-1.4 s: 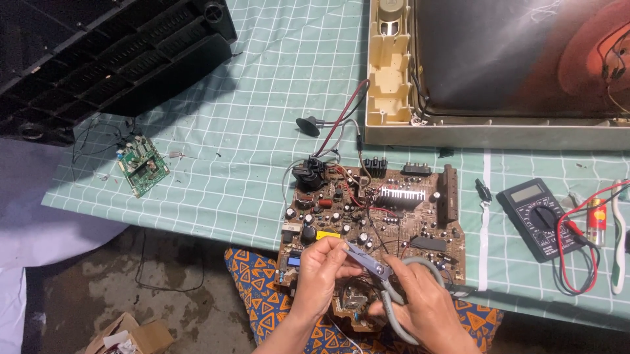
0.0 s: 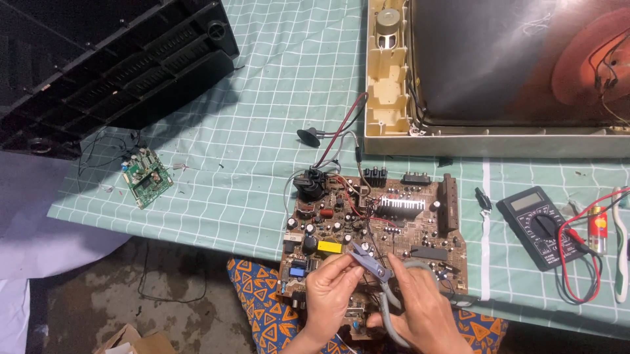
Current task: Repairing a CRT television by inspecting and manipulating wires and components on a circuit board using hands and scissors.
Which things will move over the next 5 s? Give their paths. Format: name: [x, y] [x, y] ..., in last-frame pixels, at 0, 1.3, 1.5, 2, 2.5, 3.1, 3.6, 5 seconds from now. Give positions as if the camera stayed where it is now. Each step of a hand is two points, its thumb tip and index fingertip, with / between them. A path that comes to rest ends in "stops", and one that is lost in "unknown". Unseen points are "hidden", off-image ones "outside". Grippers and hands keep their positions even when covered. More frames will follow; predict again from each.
left hand: [363, 270]/[365, 252] [359, 264]/[356, 243] [361, 264]/[361, 246] [363, 265]/[362, 246] [363, 269]/[365, 250] [365, 274]/[367, 256] [362, 275]/[371, 265] [364, 277]/[369, 264]
right hand: [368, 321]/[394, 256] [371, 322]/[397, 268] [365, 318]/[392, 263] [360, 325]/[389, 262] [359, 316]/[387, 265] [358, 322]/[382, 270] [357, 320]/[385, 269] [374, 304]/[385, 271]

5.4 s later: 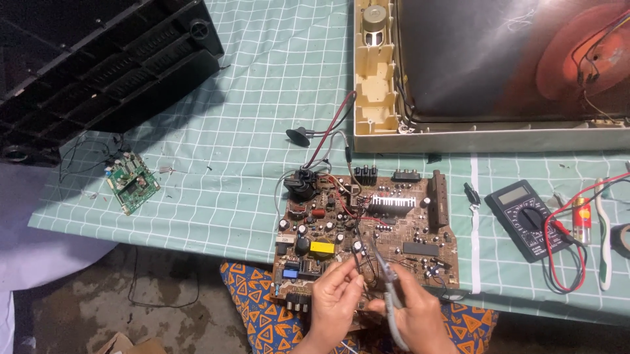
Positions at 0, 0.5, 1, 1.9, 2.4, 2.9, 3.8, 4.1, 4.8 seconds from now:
grey-handled scissors: [388, 277] [491, 246] [475, 229] stops
thin black wire: [356, 259] [357, 258] [366, 268] [348, 261] [348, 261] [351, 267] stops
left hand: [361, 281]/[361, 254] [356, 271]/[359, 254] [363, 273]/[366, 273] [345, 265]/[347, 269] [344, 266]/[351, 265] [346, 268]/[353, 268] [351, 270]/[355, 274] [341, 260]/[344, 260] [350, 270]/[352, 267]
right hand: [370, 306]/[389, 266] [482, 264]/[507, 243] [446, 263]/[453, 245] [354, 275]/[359, 260] [354, 271]/[352, 266] [357, 275]/[350, 283] [359, 279]/[356, 291] [355, 274]/[353, 284] [356, 271]/[354, 271]

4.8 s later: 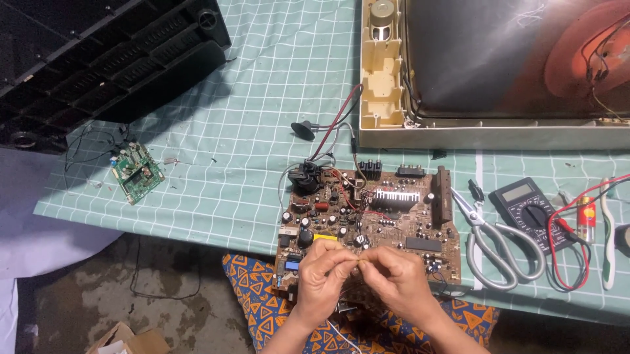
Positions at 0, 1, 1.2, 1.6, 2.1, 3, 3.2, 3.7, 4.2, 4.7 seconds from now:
grey-handled scissors: [479, 224] [479, 224] [479, 224] [479, 220] [479, 223] [434, 260] [438, 265] [424, 256] [460, 262] [460, 257]
thin black wire: [357, 259] [378, 263] [383, 257] [373, 267] [347, 191] [363, 214] [361, 215] [367, 216] [388, 243] [390, 245]
small circuit board with white socket: [348, 309] [348, 309] [348, 309] [387, 316] [379, 233] [392, 254] [389, 249] [387, 247] [388, 238] [388, 238]
left hand: [355, 261]/[357, 258] [379, 271]/[381, 275] [383, 264]/[382, 273] [373, 276]/[373, 287] [350, 201]/[354, 208] [367, 227]/[368, 223] [364, 228]/[364, 225] [363, 225]/[363, 229] [380, 244]/[382, 241] [384, 246]/[385, 245]
right hand: [361, 263]/[359, 263] [383, 243]/[379, 252] [395, 231]/[390, 239] [474, 234]/[477, 223] [480, 247]/[501, 225] [421, 290]/[430, 238] [426, 315]/[435, 233] [416, 293]/[438, 234] [478, 274]/[463, 237] [483, 264]/[464, 236]

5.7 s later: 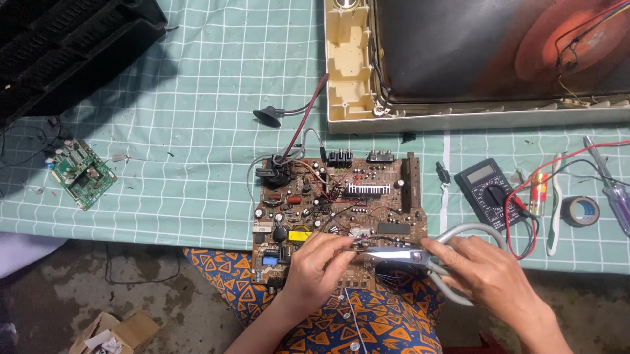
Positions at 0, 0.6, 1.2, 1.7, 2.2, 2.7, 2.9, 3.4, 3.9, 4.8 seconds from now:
grey-handled scissors: [425, 259] [421, 262] [419, 264] [418, 264] [416, 264] stops
left hand: [352, 253]/[353, 244] [345, 254]/[355, 253] [343, 253]/[354, 253] [343, 255]/[354, 253] [347, 257]/[357, 256] [346, 258]/[356, 258] [343, 258]/[352, 257] stops
right hand: [440, 269]/[428, 242] [435, 273]/[423, 246] [432, 278]/[421, 248] [422, 284]/[419, 243] [420, 282]/[417, 243] [417, 280]/[416, 244] [415, 282]/[414, 246] [414, 285]/[413, 248] [421, 280]/[415, 250] [432, 277]/[419, 250]

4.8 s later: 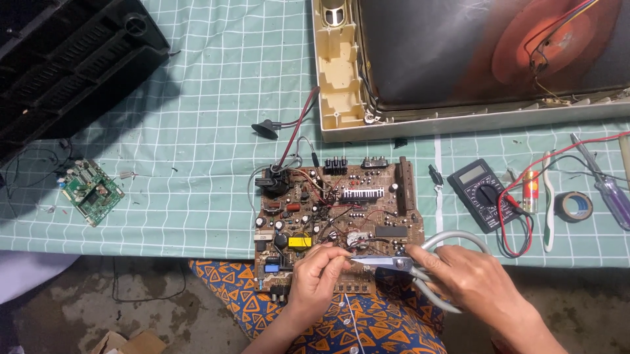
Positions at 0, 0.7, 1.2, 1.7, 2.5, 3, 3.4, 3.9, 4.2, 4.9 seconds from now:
grey-handled scissors: [408, 265] [410, 268] [412, 268] [413, 268] [408, 268] [430, 243] [450, 203] [419, 199] stops
thin black wire: [352, 257] [354, 257] [355, 257] [356, 256] [354, 257] [353, 254] [348, 252] [343, 253] [345, 255] [341, 250]
left hand: [342, 258]/[349, 255] [342, 260]/[350, 258] [345, 261]/[351, 256] [344, 260]/[351, 256] [345, 263]/[352, 259] [341, 261]/[348, 255] [337, 261]/[344, 255] [336, 261]/[341, 256] [340, 264]/[343, 260] [337, 264]/[345, 268]
right hand: [429, 277]/[414, 250] [418, 285]/[411, 247] [426, 282]/[415, 253] [412, 294]/[412, 251] [415, 285]/[409, 252] [432, 262]/[432, 228] [446, 219]/[458, 196] [419, 221]/[424, 208] [353, 256]/[349, 249] [345, 250]/[349, 261]

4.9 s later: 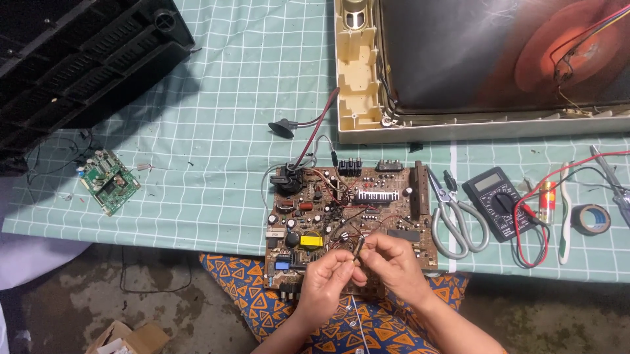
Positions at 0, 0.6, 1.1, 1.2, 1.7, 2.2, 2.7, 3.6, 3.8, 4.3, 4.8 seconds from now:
left hand: [353, 264]/[361, 268] [356, 252]/[362, 264] [354, 249]/[360, 262] [354, 249]/[360, 261] [349, 262]/[357, 270] [354, 262]/[357, 269] [360, 257]/[361, 259] [354, 257]/[358, 261] [355, 260]/[359, 267] [357, 259]/[363, 264] [363, 264]/[368, 269]
right hand: [362, 251]/[365, 262] [370, 235]/[371, 240] [368, 230]/[369, 234] [367, 229]/[368, 234] [427, 200]/[421, 200] [370, 247]/[368, 242] [367, 250]/[365, 249] [370, 255]/[371, 243] [373, 252]/[374, 247] [368, 257]/[364, 251] [369, 254]/[371, 263]

